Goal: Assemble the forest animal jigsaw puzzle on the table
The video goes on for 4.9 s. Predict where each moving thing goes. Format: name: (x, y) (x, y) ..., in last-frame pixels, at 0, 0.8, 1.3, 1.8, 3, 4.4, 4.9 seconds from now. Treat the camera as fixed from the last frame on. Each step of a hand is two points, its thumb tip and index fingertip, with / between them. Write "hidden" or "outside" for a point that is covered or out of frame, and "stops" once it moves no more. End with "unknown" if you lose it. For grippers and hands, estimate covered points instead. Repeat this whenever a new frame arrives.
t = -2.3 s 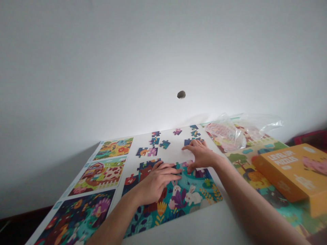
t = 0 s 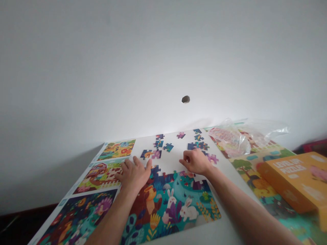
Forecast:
navy blue edge puzzle piece: (191, 146) (189, 145) (179, 149) stops
left hand: (148, 160)/(135, 159) (168, 176)/(169, 162) (168, 175)/(169, 162) (168, 175)/(169, 162) (167, 178)/(180, 172) (173, 160)/(176, 160) (174, 161)/(177, 158)
right hand: (182, 160)/(186, 162) (193, 150)/(197, 148) (193, 149)/(191, 146) (192, 151)/(192, 145) (188, 152)/(186, 142) (195, 147)/(189, 145) (189, 151)/(185, 146)

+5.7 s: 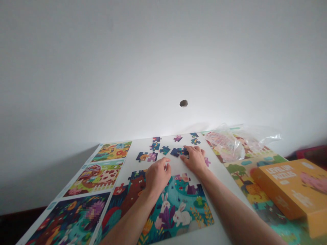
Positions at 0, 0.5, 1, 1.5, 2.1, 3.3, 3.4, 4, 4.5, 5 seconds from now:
teal and navy puzzle piece with red spot: (184, 152) (180, 153) (184, 148) (177, 161) (177, 161) (178, 162) (179, 162) (173, 160) (186, 148) (180, 148)
left hand: (166, 165)/(169, 161) (171, 168)/(173, 157) (173, 169)/(174, 161) (171, 166)/(174, 156) (172, 165)/(174, 156) (177, 167)/(178, 161) (175, 166)/(176, 161) (166, 163)/(168, 155) (167, 167)/(171, 162) (170, 167)/(164, 159)
right hand: (183, 156)/(184, 147) (184, 156)/(178, 148) (190, 150)/(186, 146) (182, 158)/(179, 157) (183, 158)/(180, 157) (184, 160)/(180, 161) (183, 160)/(179, 161) (180, 163)/(173, 157) (188, 151)/(186, 147) (182, 158)/(179, 147)

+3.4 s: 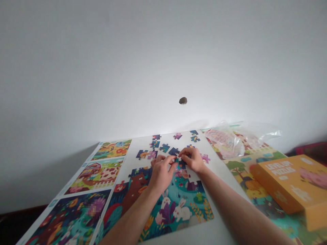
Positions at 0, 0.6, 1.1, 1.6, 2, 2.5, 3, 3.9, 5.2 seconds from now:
teal and navy puzzle piece with red spot: (178, 159) (174, 157) (186, 145) (179, 145) (173, 143) stops
teal puzzle piece with orange figure: (190, 147) (190, 147) (190, 147) (190, 147) (190, 147) (190, 147) (189, 149) (183, 148) (182, 144)
left hand: (175, 164)/(176, 158) (166, 160)/(168, 153) (167, 164)/(170, 160) (170, 164)/(164, 157) (172, 165)/(166, 157) (175, 167)/(171, 157) (174, 167)/(171, 157) (174, 167)/(171, 157) (171, 169)/(171, 158)
right hand: (183, 157)/(179, 158) (179, 160)/(172, 154) (188, 148)/(186, 145) (182, 155)/(179, 145) (181, 158)/(175, 148) (188, 152)/(187, 142) (193, 151)/(191, 144) (186, 156)/(185, 145) (164, 174)/(158, 162)

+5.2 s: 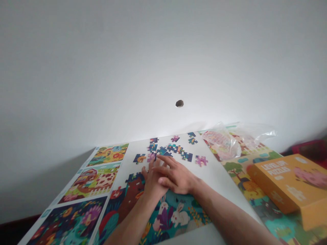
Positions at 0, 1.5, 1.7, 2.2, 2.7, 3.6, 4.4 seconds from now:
navy blue edge puzzle piece: (167, 154) (173, 155) (174, 155) (174, 155) (182, 150) (183, 144) (183, 144)
teal puzzle piece with orange figure: (180, 150) (180, 150) (180, 150) (180, 150) (182, 143) stops
right hand: (161, 178)/(155, 166) (177, 162)/(175, 157) (180, 160)/(178, 157) (177, 159)/(174, 155) (183, 155)/(180, 148) (172, 163)/(172, 149) (171, 163)/(170, 152)

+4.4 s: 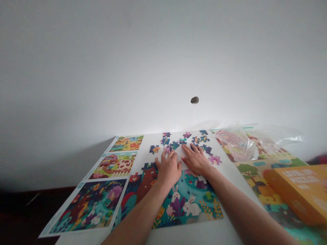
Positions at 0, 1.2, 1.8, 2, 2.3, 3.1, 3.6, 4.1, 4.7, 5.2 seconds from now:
purple and pink flower puzzle piece: (187, 135) (187, 135) (187, 135) (187, 135) (187, 135) (187, 135) (187, 135) (185, 135) (187, 134) (194, 165)
right hand: (183, 157)/(182, 147) (193, 152)/(187, 141) (196, 153)/(190, 141) (195, 153)/(190, 140) (190, 152)/(188, 141) (187, 154)/(183, 145) (193, 140)/(189, 134) (187, 139)/(183, 133) (187, 138)/(186, 135) (194, 159)/(193, 159)

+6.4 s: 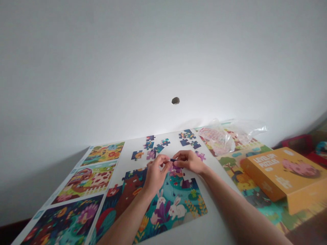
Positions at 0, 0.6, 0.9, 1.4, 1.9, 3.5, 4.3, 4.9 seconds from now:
purple and pink flower puzzle piece: (173, 161) (178, 165) (184, 167) (187, 168) (185, 170) (188, 174) (187, 172) (187, 170)
left hand: (170, 162)/(169, 160) (171, 164)/(174, 161) (172, 166)/(175, 166) (172, 168)/(175, 168) (175, 172)/(178, 170) (181, 180)/(187, 175) (179, 175)/(184, 169) (172, 171)/(182, 164)
right hand: (175, 164)/(175, 162) (179, 164)/(178, 161) (185, 168)/(181, 165) (188, 168)/(184, 166) (187, 171)/(184, 168) unknown

